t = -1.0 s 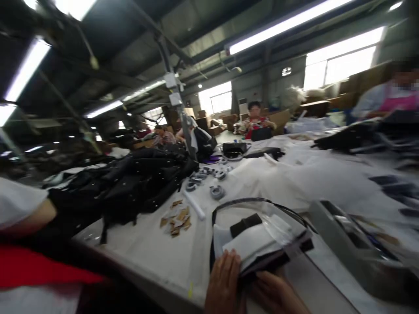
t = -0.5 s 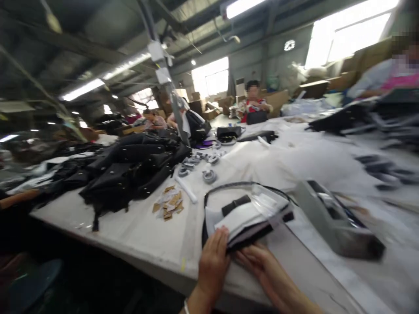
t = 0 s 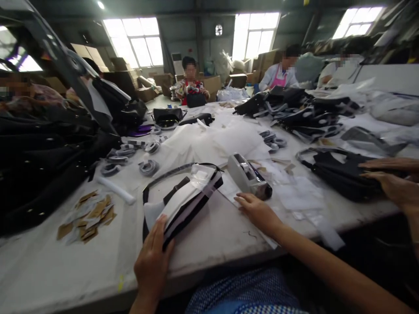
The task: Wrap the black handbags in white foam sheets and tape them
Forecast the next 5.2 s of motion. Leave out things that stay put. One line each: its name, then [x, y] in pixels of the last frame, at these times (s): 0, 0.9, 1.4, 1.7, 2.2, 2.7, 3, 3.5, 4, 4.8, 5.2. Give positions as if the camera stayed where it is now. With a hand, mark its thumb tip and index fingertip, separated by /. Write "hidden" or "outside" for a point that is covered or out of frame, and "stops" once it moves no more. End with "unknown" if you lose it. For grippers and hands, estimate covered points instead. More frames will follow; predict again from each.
black handbag with white foam wrapping: [182, 208] [178, 198] [176, 197] [175, 195] [194, 220] [194, 221] [194, 219] [197, 212] [200, 215] stops
white foam strip: [239, 204] [214, 214] [204, 243] [200, 249] [200, 279] [170, 200] [159, 189] [187, 236] [193, 235] [194, 242] [195, 246]
left hand: [171, 236]/[164, 218] [164, 231]/[152, 215] [163, 232]/[151, 216] [160, 233]/[148, 217] [187, 254]/[195, 236] [192, 257]/[199, 240] [192, 257]/[199, 237] [197, 254]/[196, 239] [192, 257]/[193, 241] [189, 256]/[194, 241] [187, 254]/[188, 238]
right hand: [240, 209]/[232, 202] [219, 233]/[217, 231] [176, 228]/[173, 217] [180, 220]/[171, 218] [182, 197]/[178, 193] [167, 194]/[170, 194] [153, 185]/[157, 186] [187, 240]/[179, 246] [208, 264]/[199, 267] [181, 223]/[177, 220] [203, 262]/[185, 234]

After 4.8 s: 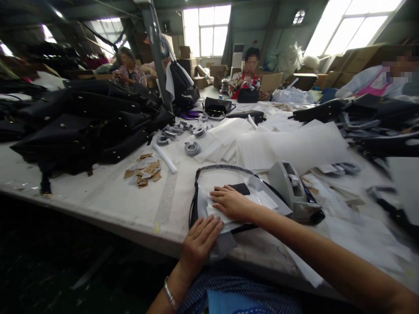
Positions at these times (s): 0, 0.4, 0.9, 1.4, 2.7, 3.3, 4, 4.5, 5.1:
white foam strip: [219, 227] [219, 231] [219, 237] [216, 217] [220, 249] [219, 254] [218, 223] [215, 215] [215, 216]
right hand: [213, 206]/[208, 201] [227, 247]/[217, 216] [230, 246]/[219, 220] [226, 229]/[219, 218] [230, 274]/[224, 273] [230, 281]/[222, 281] [217, 216]/[214, 217] [215, 212]/[213, 209] [298, 184]/[297, 184]

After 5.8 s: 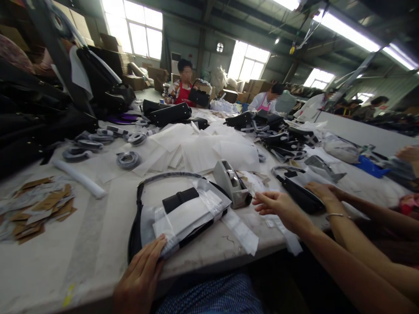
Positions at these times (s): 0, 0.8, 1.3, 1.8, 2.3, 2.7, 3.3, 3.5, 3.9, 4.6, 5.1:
white foam strip: [164, 232] [166, 233] [164, 232] [160, 231] [163, 243] [166, 235] [164, 232] [167, 238] [166, 237] [165, 234] [147, 230]
left hand: [161, 257]/[166, 239] [162, 257]/[166, 239] [158, 255]/[161, 237] [155, 258]/[159, 237] [153, 257]/[157, 239] [153, 258]/[159, 238] [154, 256]/[160, 238] [154, 257]/[159, 238] [156, 260]/[161, 240] [142, 249]/[141, 232] [112, 234]/[91, 212]
right hand: [253, 191]/[253, 199] [252, 215]/[252, 217] [213, 278]/[207, 278] [169, 255]/[177, 242] [166, 245]/[165, 234] [158, 224]/[159, 217] [160, 250]/[153, 220] [157, 233]/[152, 212] [172, 257]/[156, 220] [212, 199]/[216, 185] [219, 178]/[220, 169]

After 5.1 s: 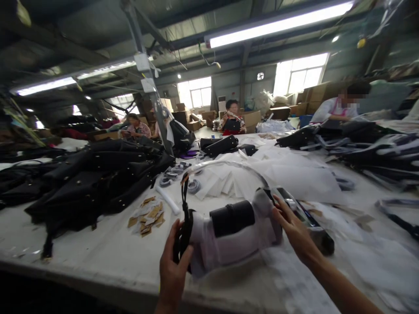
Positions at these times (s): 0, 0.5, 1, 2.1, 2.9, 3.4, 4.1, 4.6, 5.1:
black handbag with white foam wrapping: [232, 234] [229, 242] [228, 254] [233, 252] [241, 249] [242, 247] [245, 246] [243, 243] [236, 244]
white foam strip: [209, 247] [213, 258] [213, 271] [210, 278] hidden hidden hidden hidden hidden
left hand: [189, 242]/[177, 223] [189, 220]/[193, 208] [203, 223]/[205, 215] [209, 215]/[216, 211] [212, 222]/[219, 218] [200, 224]/[209, 218] [212, 230]/[220, 223] [196, 228]/[206, 225] [200, 208]/[209, 201]
right hand: [273, 208]/[274, 197] [254, 223]/[243, 215] [226, 195]/[215, 196] [196, 235]/[192, 220] [201, 235]/[197, 230] [200, 235]/[197, 224] [197, 239]/[198, 217] [204, 229]/[199, 213] [200, 233]/[194, 221]

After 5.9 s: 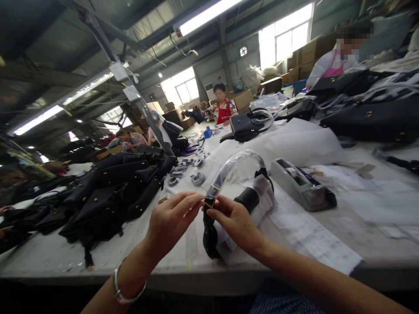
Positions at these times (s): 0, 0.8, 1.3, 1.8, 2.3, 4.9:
black handbag with white foam wrapping: [241, 212] [243, 213] [243, 213] [242, 212] [239, 215] [189, 191]
coiled strap in plastic wrap: [198, 179] [198, 179] [198, 179] [198, 179] [198, 179] [199, 149]
left hand: [199, 206]/[205, 200] [205, 208]/[212, 198] [206, 204]/[210, 198] [202, 219]/[208, 212] [208, 200]/[210, 201] [176, 194]/[187, 200]
right hand: [207, 212]/[203, 199] [206, 214]/[201, 200] [210, 213]/[202, 199] [206, 207]/[198, 206] [208, 220]/[209, 223] [202, 142]/[203, 147]

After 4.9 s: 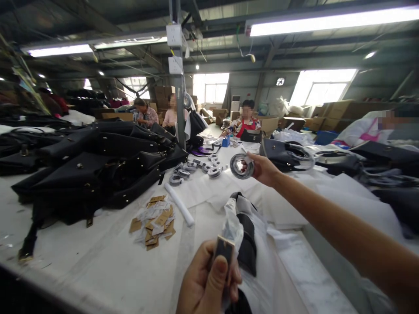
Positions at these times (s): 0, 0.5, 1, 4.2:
black handbag with white foam wrapping: [247, 249] outside outside [292, 306]
coiled strap in plastic wrap: [242, 166] [298, 264] [276, 237] [244, 238]
left hand: [225, 247]/[232, 260] [275, 272]/[275, 276] [318, 311]/[275, 244] [265, 246]/[238, 225]
right hand: [243, 157]/[239, 162] [338, 290]/[297, 233] [335, 274]/[285, 218] outside/[398, 231]

